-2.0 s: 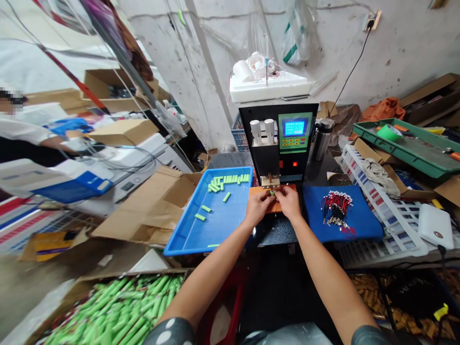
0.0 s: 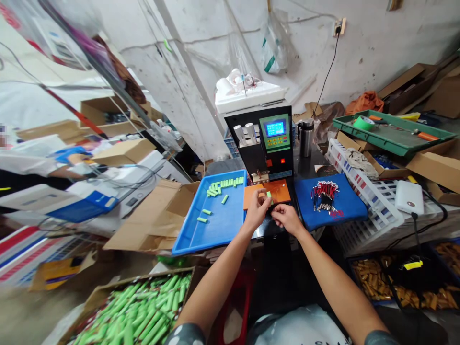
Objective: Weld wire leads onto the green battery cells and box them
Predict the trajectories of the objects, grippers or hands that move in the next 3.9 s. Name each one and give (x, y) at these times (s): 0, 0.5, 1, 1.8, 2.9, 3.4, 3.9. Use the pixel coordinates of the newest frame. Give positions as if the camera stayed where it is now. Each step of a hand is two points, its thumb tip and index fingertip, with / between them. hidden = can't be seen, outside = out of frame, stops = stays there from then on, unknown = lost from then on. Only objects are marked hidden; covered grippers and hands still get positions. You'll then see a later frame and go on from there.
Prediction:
green battery cell: (269, 196) (268, 196) (264, 188) (263, 188) (262, 189) (242, 210) hidden
red and black wire lead: (273, 207) (275, 201) (271, 186) (269, 185) (270, 188) (257, 214) hidden
left hand: (272, 197)/(268, 191) (273, 198)/(271, 191) (266, 192)/(267, 191) (264, 192)/(267, 190) (266, 192)/(267, 193) (249, 213)/(248, 211) (145, 288)/(148, 288)
right hand: (271, 213)/(274, 216) (276, 201)/(277, 204) (268, 184)/(271, 187) (265, 184)/(266, 187) (268, 189)/(269, 191) (315, 189)/(314, 188) (313, 184)/(314, 186)

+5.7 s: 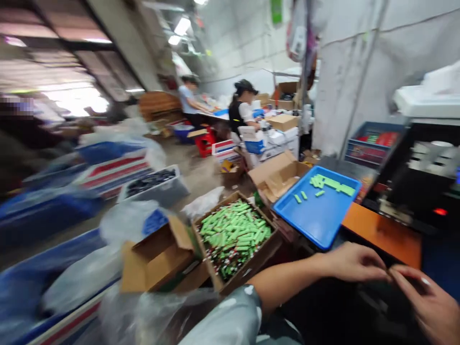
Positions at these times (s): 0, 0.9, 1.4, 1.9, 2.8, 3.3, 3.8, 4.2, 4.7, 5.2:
green battery cell: (320, 194) (333, 193) (379, 226) (378, 227) (377, 226) (377, 226) (381, 230) (390, 238) (380, 239) (376, 227)
red and black wire lead: (392, 275) (407, 239) (409, 239) (409, 235) (403, 233) (401, 234) (416, 257) (403, 262) (417, 265) (410, 242)
left hand: (389, 278)/(387, 273) (343, 203)/(344, 201) (398, 239)/(395, 238) (395, 238)/(396, 237) (395, 238)/(396, 234) (396, 238)/(396, 235) (405, 247)/(393, 247) (421, 261)/(410, 256) (411, 263)/(405, 246) (394, 241)/(389, 240)

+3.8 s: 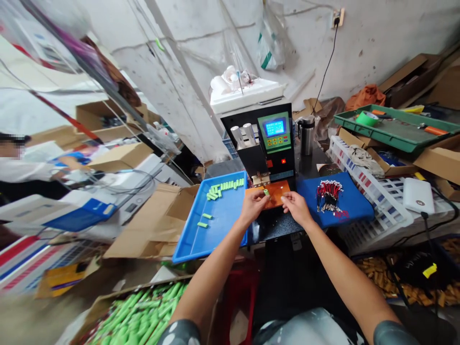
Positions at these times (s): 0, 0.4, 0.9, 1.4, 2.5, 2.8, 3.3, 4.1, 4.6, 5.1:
green battery cell: (266, 193) (270, 196) (270, 200) (265, 191) (264, 189) (264, 190) (263, 190) (263, 194) (213, 243) hidden
red and black wire lead: (278, 196) (273, 206) (278, 200) (274, 189) (271, 187) (271, 188) (270, 188) (271, 196) (229, 247) hidden
left hand: (270, 195)/(268, 200) (274, 198)/(273, 199) (275, 203)/(272, 194) (269, 195)/(269, 196) (267, 194)/(269, 192) (267, 194)/(269, 191) (267, 194)/(268, 193) (268, 197)/(266, 202) (218, 246)/(220, 239) (176, 283)/(173, 278)
right hand: (279, 197)/(281, 196) (267, 214)/(270, 214) (276, 197)/(277, 200) (269, 188)/(273, 191) (267, 187)/(267, 190) (267, 187)/(268, 190) (267, 188)/(267, 190) (316, 186)/(316, 186) (317, 188)/(318, 188) (317, 175)/(320, 177)

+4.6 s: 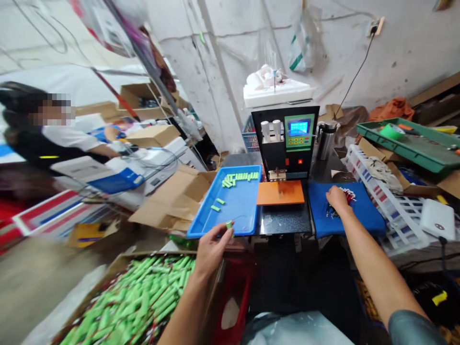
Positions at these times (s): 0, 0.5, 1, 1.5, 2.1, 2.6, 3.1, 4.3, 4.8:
green battery cell: (220, 201) (220, 201) (220, 201) (220, 201) (231, 196) (241, 191) (280, 188) stops
red and black wire lead: hidden (333, 193) (310, 201) (288, 206) (288, 203) (298, 197) (294, 187) (285, 184) (285, 184)
left hand: (232, 229)/(233, 224) (190, 255)/(188, 250) (306, 211)/(304, 206) (290, 211)/(288, 215) (224, 200)/(226, 197) (243, 193)/(242, 192) (283, 192)/(282, 190) (281, 190)/(283, 186) (282, 190)/(283, 186)
right hand: (329, 193)/(329, 194) (333, 180)/(335, 182) (313, 190)/(317, 193) (290, 207)/(290, 205) (286, 201)/(288, 203) (296, 195)/(298, 197) (292, 184)/(293, 187) (280, 184)/(279, 185) (280, 184)/(279, 185)

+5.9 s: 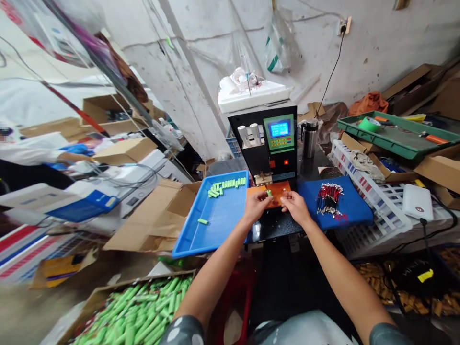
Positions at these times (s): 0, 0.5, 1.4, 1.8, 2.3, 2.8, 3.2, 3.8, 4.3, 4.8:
red and black wire lead: (280, 196) (275, 209) (280, 199) (276, 190) (274, 188) (273, 188) (273, 188) (272, 188) (272, 188) (276, 192)
left hand: (274, 197)/(272, 201) (276, 199)/(273, 193) (275, 199)/(274, 194) (271, 197)/(272, 198) stops
right hand: (280, 198)/(282, 195) (272, 217)/(275, 220) (278, 195)/(280, 197) (273, 188)/(276, 190) (270, 188)/(272, 190) (269, 187)/(269, 189) (269, 187)/(270, 190) (268, 188)/(269, 189) (268, 188)/(269, 190) (279, 188)/(280, 190)

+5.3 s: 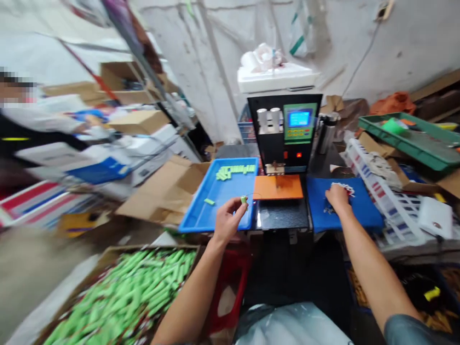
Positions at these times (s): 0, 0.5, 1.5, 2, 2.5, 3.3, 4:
red and black wire lead: hidden hidden (336, 192) (330, 181) (299, 190) (276, 202) (292, 202)
right hand: (329, 193)/(330, 194) (328, 192)/(328, 193) (337, 183)/(339, 188) (328, 181)/(331, 185) (299, 191)/(299, 194) (275, 204)/(278, 206) (287, 200)/(288, 203)

